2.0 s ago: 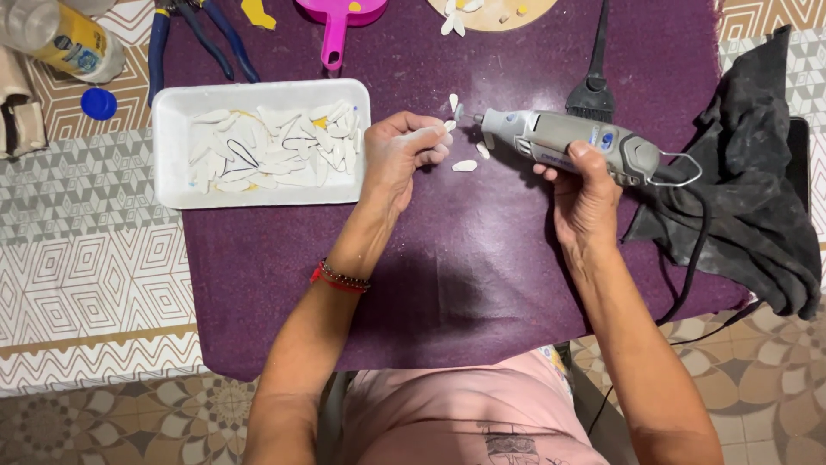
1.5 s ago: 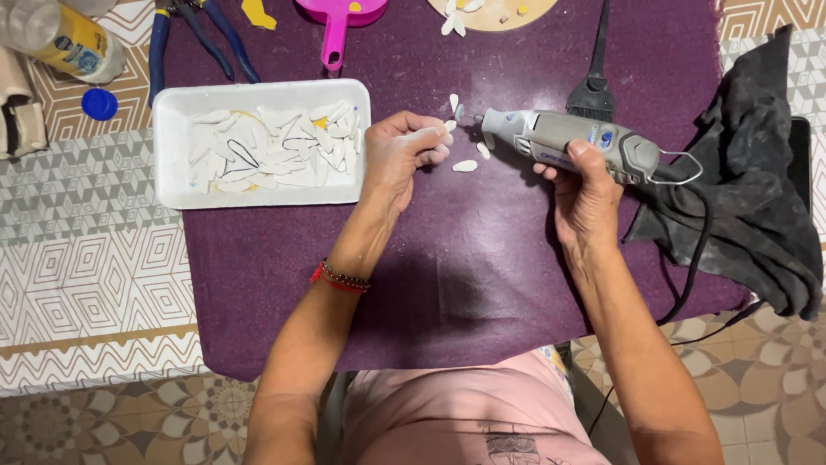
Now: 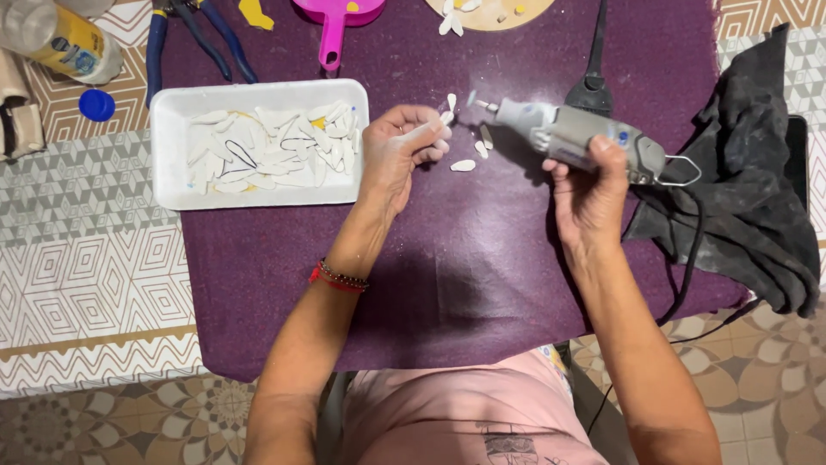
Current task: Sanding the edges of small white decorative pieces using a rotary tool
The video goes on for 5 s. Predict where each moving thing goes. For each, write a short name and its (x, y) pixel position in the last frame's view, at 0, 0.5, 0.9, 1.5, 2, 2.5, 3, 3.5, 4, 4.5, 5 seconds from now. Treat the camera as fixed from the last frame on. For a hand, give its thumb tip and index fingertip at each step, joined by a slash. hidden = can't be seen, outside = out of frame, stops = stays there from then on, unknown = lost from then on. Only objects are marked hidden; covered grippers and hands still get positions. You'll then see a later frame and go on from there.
left hand: (441, 126)/(438, 115) (454, 122)/(452, 109) (453, 124)/(445, 108) (442, 119)/(421, 89) (443, 120)/(427, 106) (448, 123)/(432, 88) (449, 133)/(443, 124) stops
right hand: (595, 136)/(586, 133) (619, 129)/(604, 123) (617, 127)/(600, 121) (616, 129)/(599, 122) (615, 127)/(598, 121) (606, 131)/(596, 130) (567, 138)/(568, 143) (561, 140)/(559, 147) stops

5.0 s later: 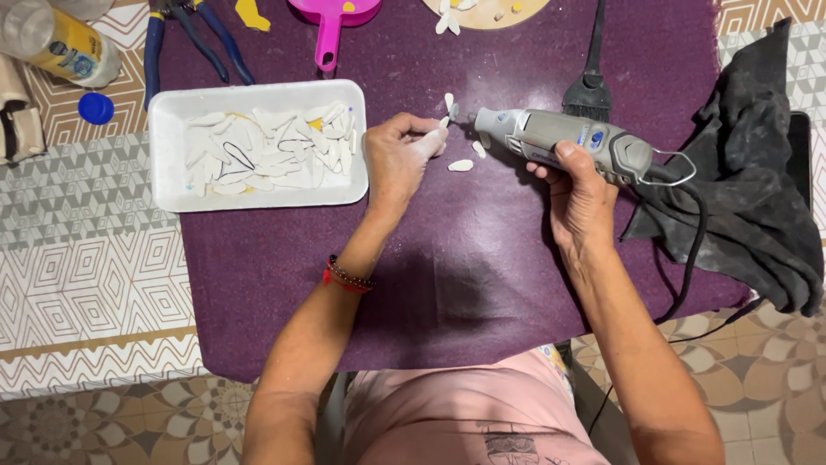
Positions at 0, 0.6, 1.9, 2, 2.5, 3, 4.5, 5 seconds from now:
gray Dremel rotary tool: (563, 139) (560, 140) (560, 140) (562, 139) (564, 139) (573, 136) (594, 133) (587, 132)
left hand: (441, 136)/(437, 124) (442, 137)/(439, 128) (443, 136)/(439, 128) (445, 137)/(439, 128) (443, 135)/(439, 127) (445, 123)/(429, 92) (450, 101)/(450, 85) (456, 123)/(444, 102)
right hand: (557, 140)/(556, 147) (553, 143)/(554, 147) (554, 143)/(553, 148) (557, 140)/(556, 146) (559, 139)/(557, 143) (577, 132)/(575, 136) (597, 129)/(596, 131) (589, 138)/(585, 142)

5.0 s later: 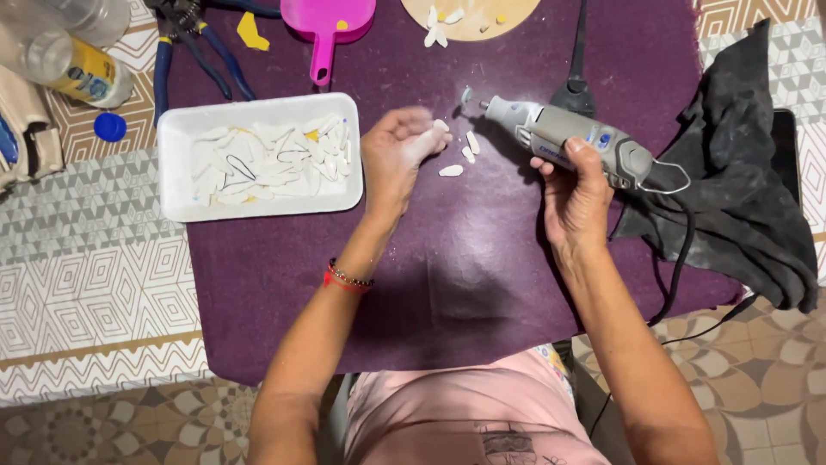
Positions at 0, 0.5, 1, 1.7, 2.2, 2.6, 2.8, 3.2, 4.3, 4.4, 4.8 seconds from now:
gray Dremel rotary tool: (568, 136) (559, 142) (553, 143) (570, 136) (572, 136) (570, 135) (569, 135) (564, 139) (551, 146) stops
small white petal piece: (440, 125) (438, 125) (439, 125) (454, 144) (434, 127) (438, 137) (437, 130) (430, 126) (436, 130) stops
left hand: (442, 131)/(431, 112) (439, 133)/(431, 126) (438, 136)/(433, 127) (447, 163)/(446, 163) (436, 134)/(433, 114) (441, 146)/(435, 129) (435, 135)/(436, 124) (433, 132)/(422, 111) (436, 133)/(431, 125) stops
right hand: (570, 141)/(568, 146) (557, 146)/(557, 152) (550, 142)/(549, 152) (577, 132)/(576, 136) (578, 134)/(576, 136) (578, 135)/(576, 136) (576, 133)/(575, 135) (575, 132)/(572, 136) (546, 141)/(552, 143) stops

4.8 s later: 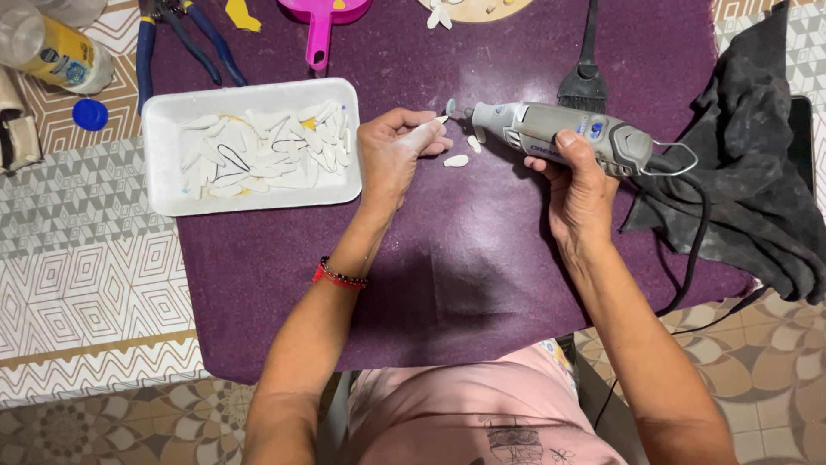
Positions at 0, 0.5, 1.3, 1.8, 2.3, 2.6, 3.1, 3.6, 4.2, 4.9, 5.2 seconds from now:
left hand: (441, 124)/(436, 114) (438, 122)/(433, 113) (447, 128)/(437, 105) (440, 118)/(435, 105) (441, 125)/(432, 111) (441, 129)/(390, 62) (435, 129)/(400, 65) (434, 131)/(400, 66) (431, 131)/(401, 66) (429, 130)/(406, 68) (429, 130)/(408, 69)
right hand: (560, 130)/(562, 132) (564, 127)/(570, 129) (567, 128)/(570, 132) (573, 130)/(570, 133) (561, 136)/(561, 141) (557, 147)/(552, 140) (557, 147)/(557, 139) (553, 150)/(549, 140) (555, 148)/(550, 142) stops

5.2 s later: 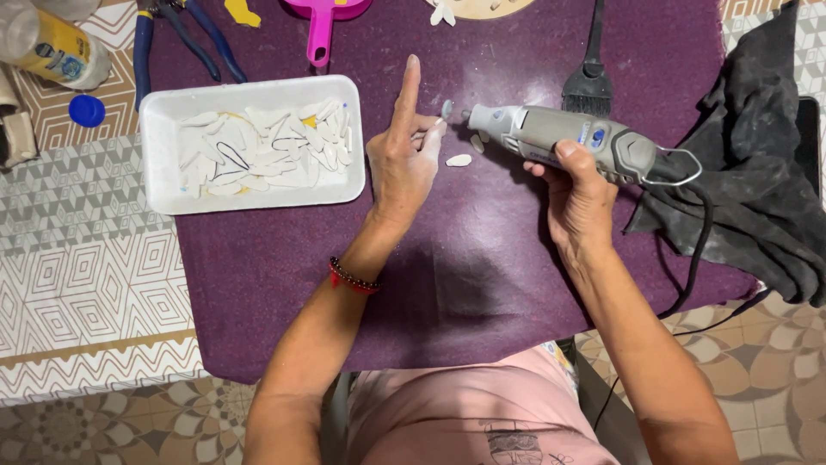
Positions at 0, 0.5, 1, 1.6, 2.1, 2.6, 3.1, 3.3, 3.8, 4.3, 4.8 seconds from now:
gray Dremel rotary tool: (563, 137) (569, 135) (579, 130) (580, 129) (583, 128) (585, 127) (584, 132) (581, 132) (570, 135) stops
left hand: (431, 129)/(412, 68) (433, 126)/(411, 69) (447, 122)/(443, 106) (438, 110)/(442, 92) (423, 101)/(430, 91) (437, 115)/(440, 90) (450, 120)/(447, 108) (446, 119)/(438, 101) (447, 122)/(423, 99) (447, 121)/(415, 102) (448, 122)/(420, 106)
right hand: (562, 146)/(560, 140) (569, 140)/(563, 133) (584, 128)/(580, 132) (585, 130)/(582, 130) (589, 128)/(586, 130) (590, 128)/(587, 129) (586, 133)/(583, 135) (588, 129)/(579, 136) (572, 127)/(569, 135) (565, 133)/(570, 136) (566, 134)/(569, 135)

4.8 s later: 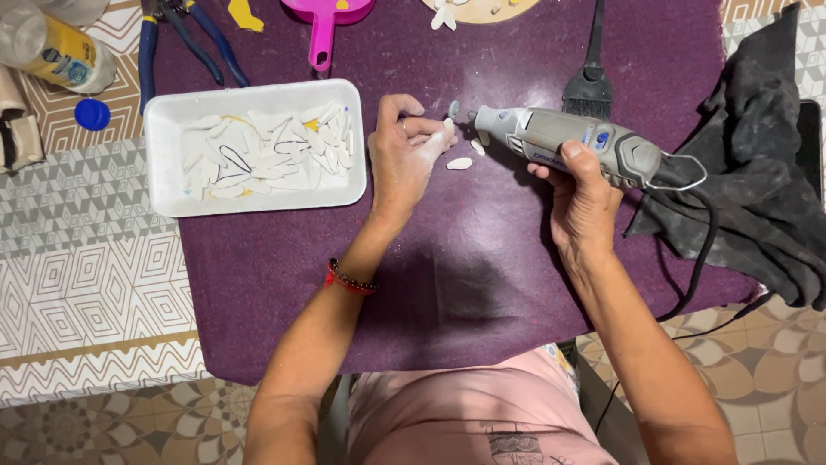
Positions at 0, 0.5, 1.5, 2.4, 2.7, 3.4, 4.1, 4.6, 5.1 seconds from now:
left hand: (449, 127)/(421, 111) (451, 127)/(424, 112) (448, 129)/(421, 115) (448, 127)/(421, 117) (445, 124)/(417, 113) (452, 125)/(443, 113) (450, 125)/(418, 105) stops

